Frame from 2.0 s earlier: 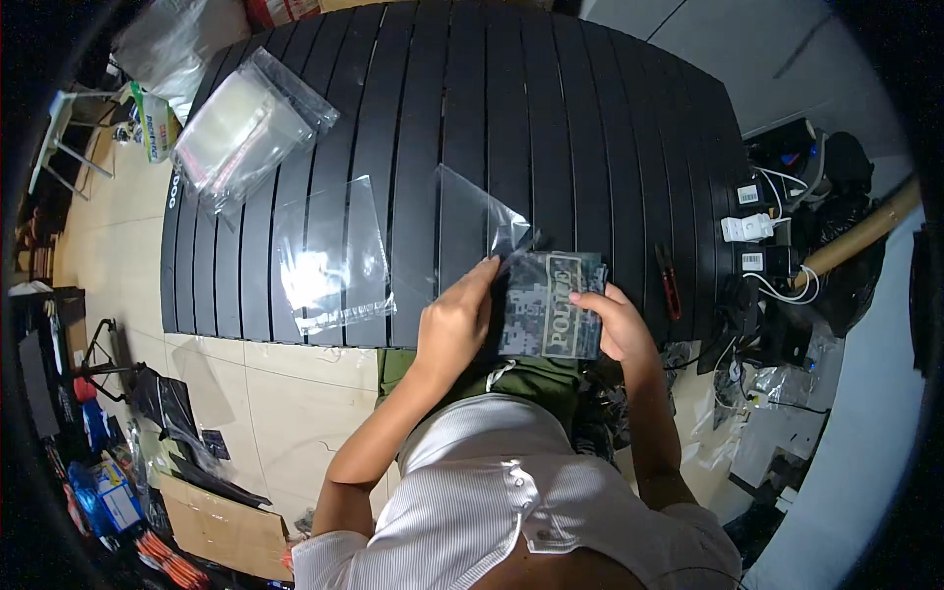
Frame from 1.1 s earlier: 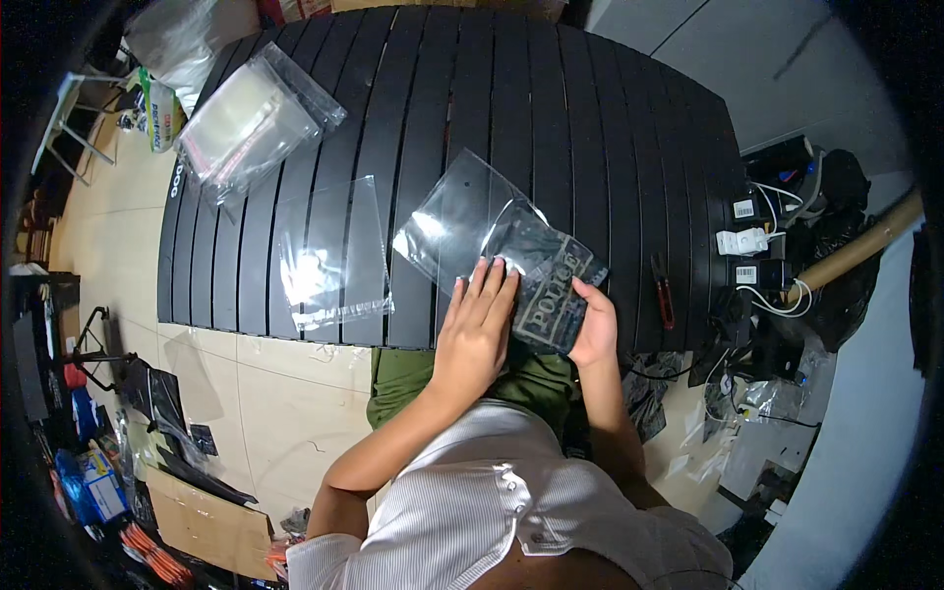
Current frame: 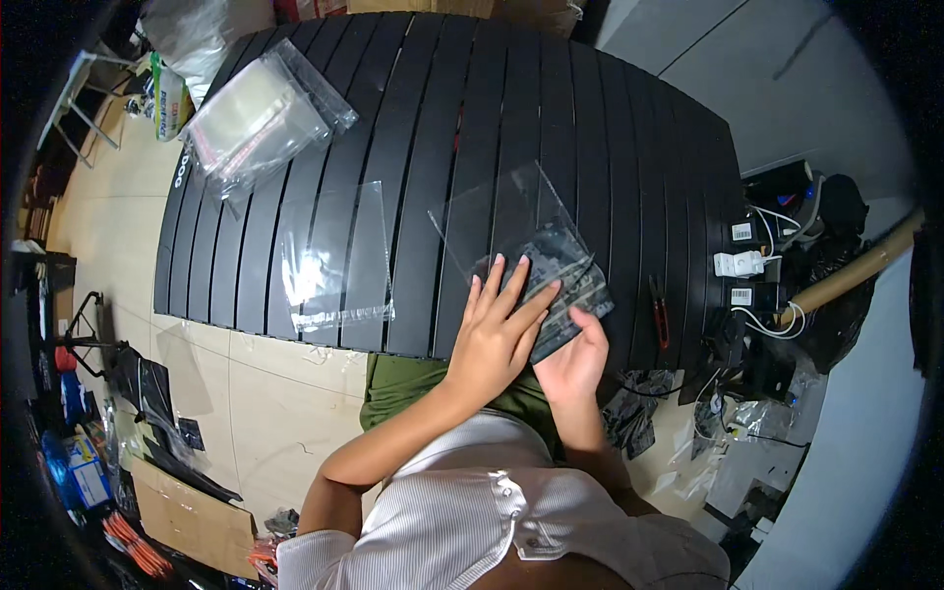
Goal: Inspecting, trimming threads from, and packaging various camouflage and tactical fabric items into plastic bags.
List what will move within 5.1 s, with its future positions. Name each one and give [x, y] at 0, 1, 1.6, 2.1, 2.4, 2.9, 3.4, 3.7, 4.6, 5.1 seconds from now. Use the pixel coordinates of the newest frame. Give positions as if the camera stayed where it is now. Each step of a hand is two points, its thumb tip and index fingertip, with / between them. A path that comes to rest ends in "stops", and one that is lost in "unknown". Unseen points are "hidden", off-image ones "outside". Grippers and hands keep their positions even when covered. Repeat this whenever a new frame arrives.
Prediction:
folded camouflage POLICE fabric: [549, 291] [554, 293] [524, 300] [520, 295] [520, 293] [513, 291] [513, 289] [515, 291] [509, 330] [514, 319]
clear self-seal plastic bag: [519, 251] [529, 262] [489, 249] [504, 264] [509, 264] [504, 274] [513, 294] [515, 296] [509, 336] [516, 307]
left hand: [537, 318]/[553, 286] [550, 341]/[573, 307] [480, 272]/[489, 244] [492, 297]/[502, 278] [517, 328]/[521, 299] [483, 295]/[494, 279] [478, 298]/[499, 300] [489, 309]/[504, 298] [443, 291]/[478, 308] [465, 260]/[457, 230]
right hand: [579, 310]/[565, 275] [565, 320]/[548, 291] [553, 334]/[528, 291] [565, 331]/[536, 287] [563, 330]/[536, 291] [549, 320]/[530, 276] [544, 330]/[517, 309] [544, 332]/[524, 293] [578, 354]/[580, 336] [589, 275]/[592, 250]

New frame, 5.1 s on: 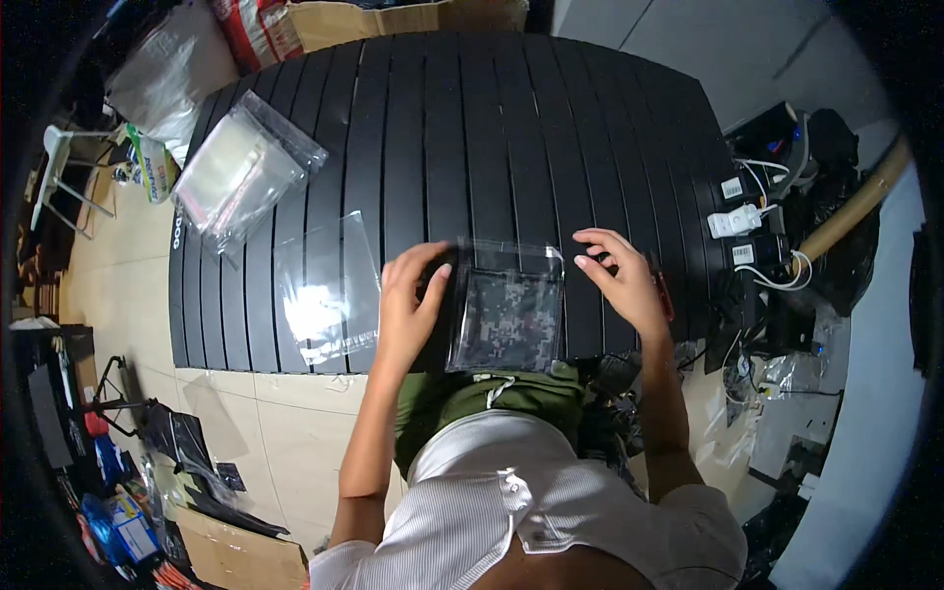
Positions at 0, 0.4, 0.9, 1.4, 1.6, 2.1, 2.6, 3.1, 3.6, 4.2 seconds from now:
clear self-seal plastic bag: [507, 308] [506, 312] [504, 314] [507, 309] [509, 308] [499, 329] [501, 319] [509, 302] [516, 301] [518, 303]
thin adhesive backing strip: [509, 246] [514, 251] [504, 251] [505, 249] [504, 244] [494, 249] [483, 254] [532, 210] [539, 221] [559, 209]
left hand: [449, 272]/[437, 244] [473, 278]/[462, 267] [455, 260]/[446, 258] [444, 262]/[446, 258] [448, 266]/[453, 257] [458, 274]/[440, 238] [458, 273]/[437, 237] [456, 271]/[439, 235] [497, 292]/[489, 258] [490, 296]/[485, 265]
right hand: [577, 262]/[575, 237] [563, 265]/[563, 256] [551, 257]/[558, 254] [563, 242]/[568, 232] [559, 243]/[560, 237] [473, 270]/[472, 257] [505, 247]/[506, 243] [678, 231]/[675, 225] [558, 213]/[558, 207] [558, 221]/[563, 201]

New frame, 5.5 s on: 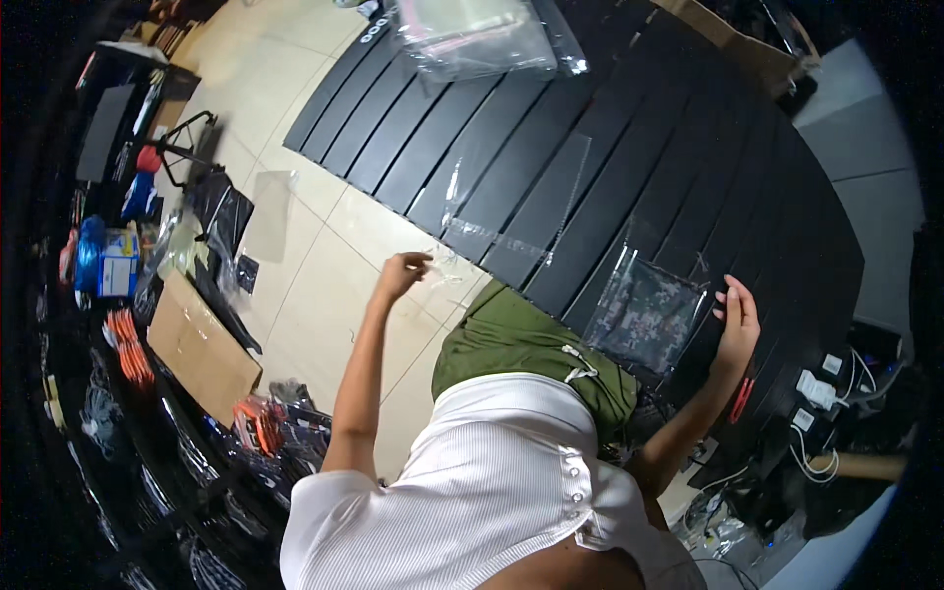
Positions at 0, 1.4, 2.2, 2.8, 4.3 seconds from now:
left hand: [424, 274]/[427, 259] [619, 228]/[607, 228] [625, 207]/[622, 215] [636, 205]/[630, 212] [616, 244]/[616, 241]
right hand: [732, 288]/[727, 275] [703, 261]/[705, 259] [715, 259]/[718, 249] [721, 264]/[720, 253] [702, 305]/[704, 295]

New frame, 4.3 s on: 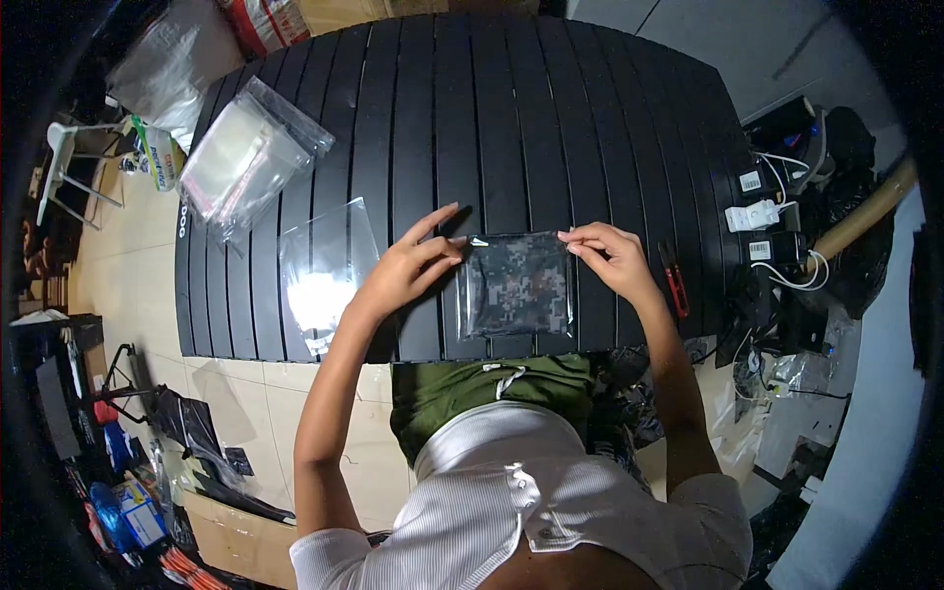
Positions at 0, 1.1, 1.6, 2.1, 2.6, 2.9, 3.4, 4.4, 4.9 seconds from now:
left hand: [453, 260]/[454, 257] [448, 250]/[448, 244] [453, 256]/[452, 252] [454, 262]/[460, 250] [439, 251]/[449, 227] [505, 277]/[508, 231] [479, 259]/[479, 235] [517, 276]/[512, 233] [500, 272]/[489, 227]
right hand: [575, 248]/[570, 237] [579, 253]/[592, 259] [578, 264]/[593, 275] [573, 272]/[568, 267] [580, 266]/[572, 244] [537, 292]/[529, 243] [556, 267]/[560, 248] [531, 283]/[527, 239] [525, 279]/[552, 222]

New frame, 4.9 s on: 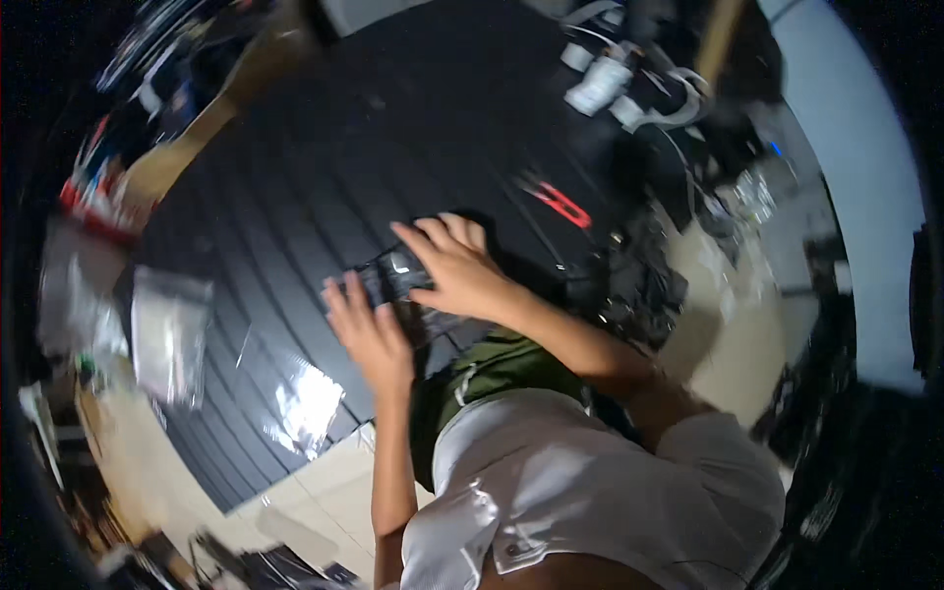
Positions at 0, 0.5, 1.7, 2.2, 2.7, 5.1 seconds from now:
folded camouflage POLICE fabric: [413, 291] [608, 333] hidden hidden hidden hidden
clear self-seal plastic bag: [413, 291] [608, 333] hidden hidden hidden hidden
large blue and tan sack: hidden [676, 439] [676, 439] [679, 502] [671, 482] [659, 448]
left hand: [384, 303]/[353, 273] [430, 296]/[414, 259] [418, 471]/[417, 479] [702, 470]/[717, 413] [693, 397]/[676, 388] [397, 35]/[433, 8]
right hand: [417, 291]/[403, 229] [636, 333]/[598, 291] [644, 316]/[646, 287] [706, 504]/[709, 499] [606, 409]/[645, 391] unknown

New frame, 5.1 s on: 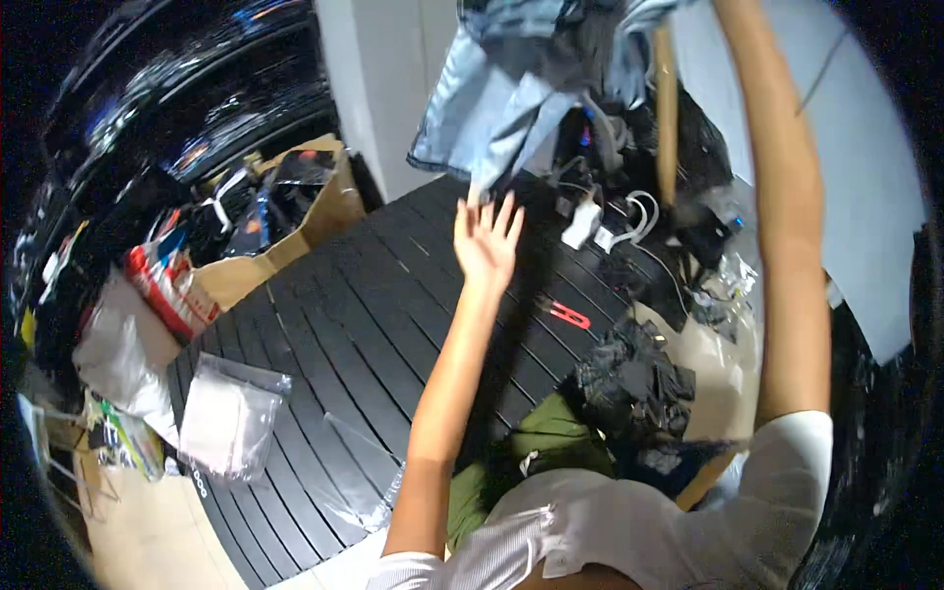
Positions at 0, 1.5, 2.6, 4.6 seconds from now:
large blue and tan sack: [686, 469] [725, 517] hidden [657, 409]
left hand: [468, 203]/[486, 184] [651, 497]/[668, 497] [432, 398]/[418, 389] [343, 417]/[353, 411]

